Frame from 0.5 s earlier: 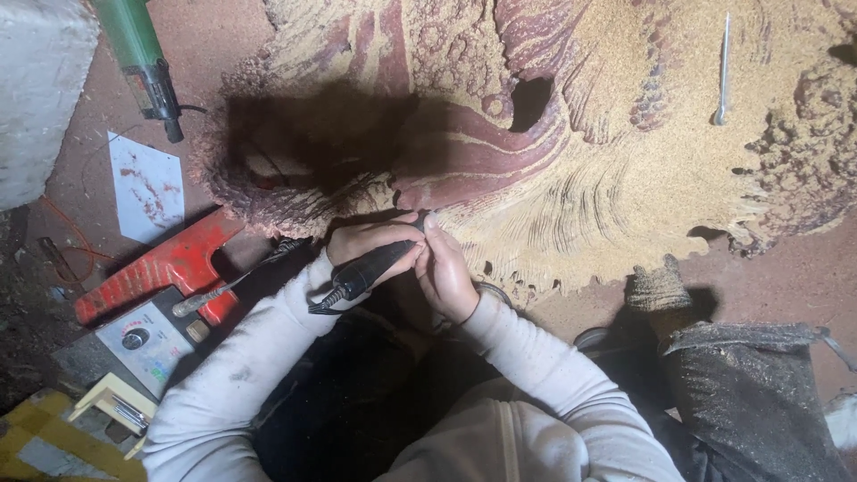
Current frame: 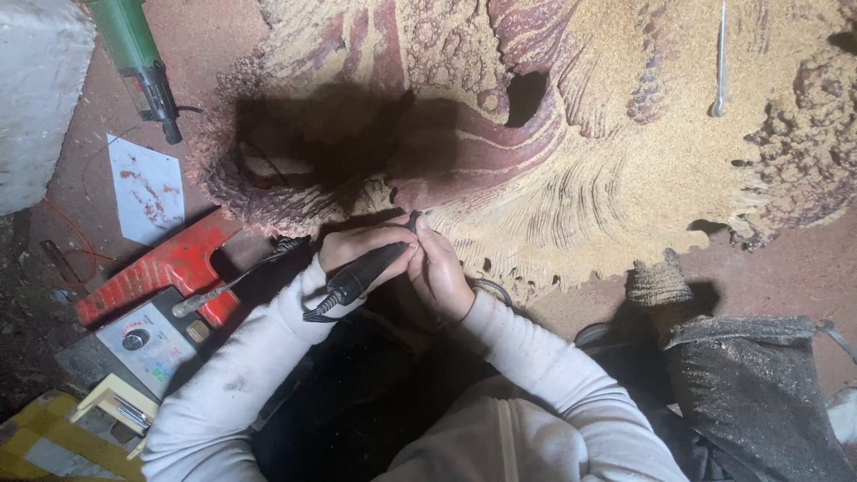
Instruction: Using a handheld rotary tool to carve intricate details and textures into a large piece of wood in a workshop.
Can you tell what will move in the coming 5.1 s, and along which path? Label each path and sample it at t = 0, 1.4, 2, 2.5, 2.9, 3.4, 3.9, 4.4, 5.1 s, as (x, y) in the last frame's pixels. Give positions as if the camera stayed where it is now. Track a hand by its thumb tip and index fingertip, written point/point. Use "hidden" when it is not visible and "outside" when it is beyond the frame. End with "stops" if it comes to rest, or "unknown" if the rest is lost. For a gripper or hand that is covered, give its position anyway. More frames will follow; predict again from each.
black handheld rotary carving tool: (368, 266) (357, 290) (370, 261) (364, 265) (353, 273) (346, 277) (353, 285) (364, 269) (400, 317)
left hand: (413, 246)/(414, 240) (396, 270)/(400, 262) (413, 249)/(418, 242) (408, 250)/(413, 241) (401, 255)/(404, 246) (393, 262)/(394, 256) (395, 259)/(403, 256) (403, 253)/(410, 247) (429, 338)/(434, 338)
right hand: (424, 216)/(405, 225) (405, 227)/(379, 251) (428, 219)/(407, 226) (421, 215)/(402, 229) (415, 225)/(395, 238) (407, 229)/(392, 253) (410, 230)/(392, 244) (417, 220)/(393, 224) (434, 253)/(405, 268)

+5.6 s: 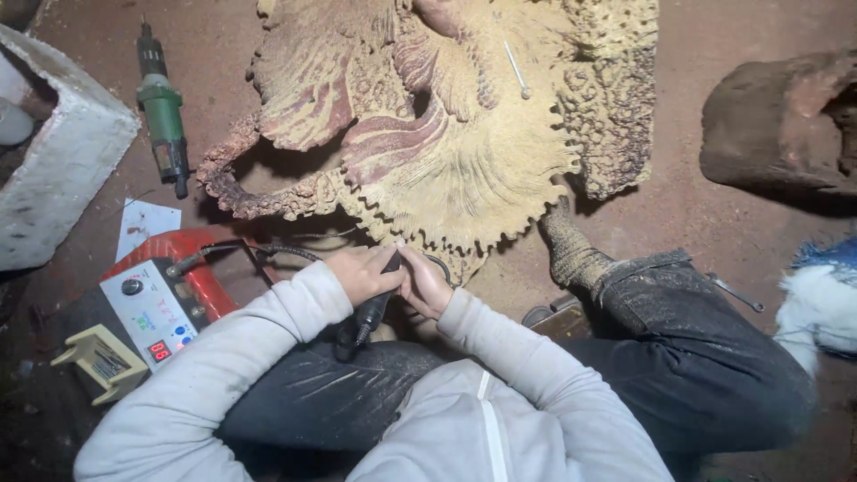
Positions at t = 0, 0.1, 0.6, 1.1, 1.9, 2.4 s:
black handheld rotary carving tool: (375, 299) (383, 300) (447, 283) (485, 271) (401, 190) (347, 197)
left hand: (396, 272)/(407, 267) (399, 275)/(414, 273) (423, 275)/(449, 253) (479, 271)/(474, 286) (419, 214)/(417, 207) (369, 208)/(365, 209)
right hand: (404, 242)/(392, 250) (410, 249)/(403, 258) (489, 253)/(469, 264) (520, 268)/(501, 272) outside unknown

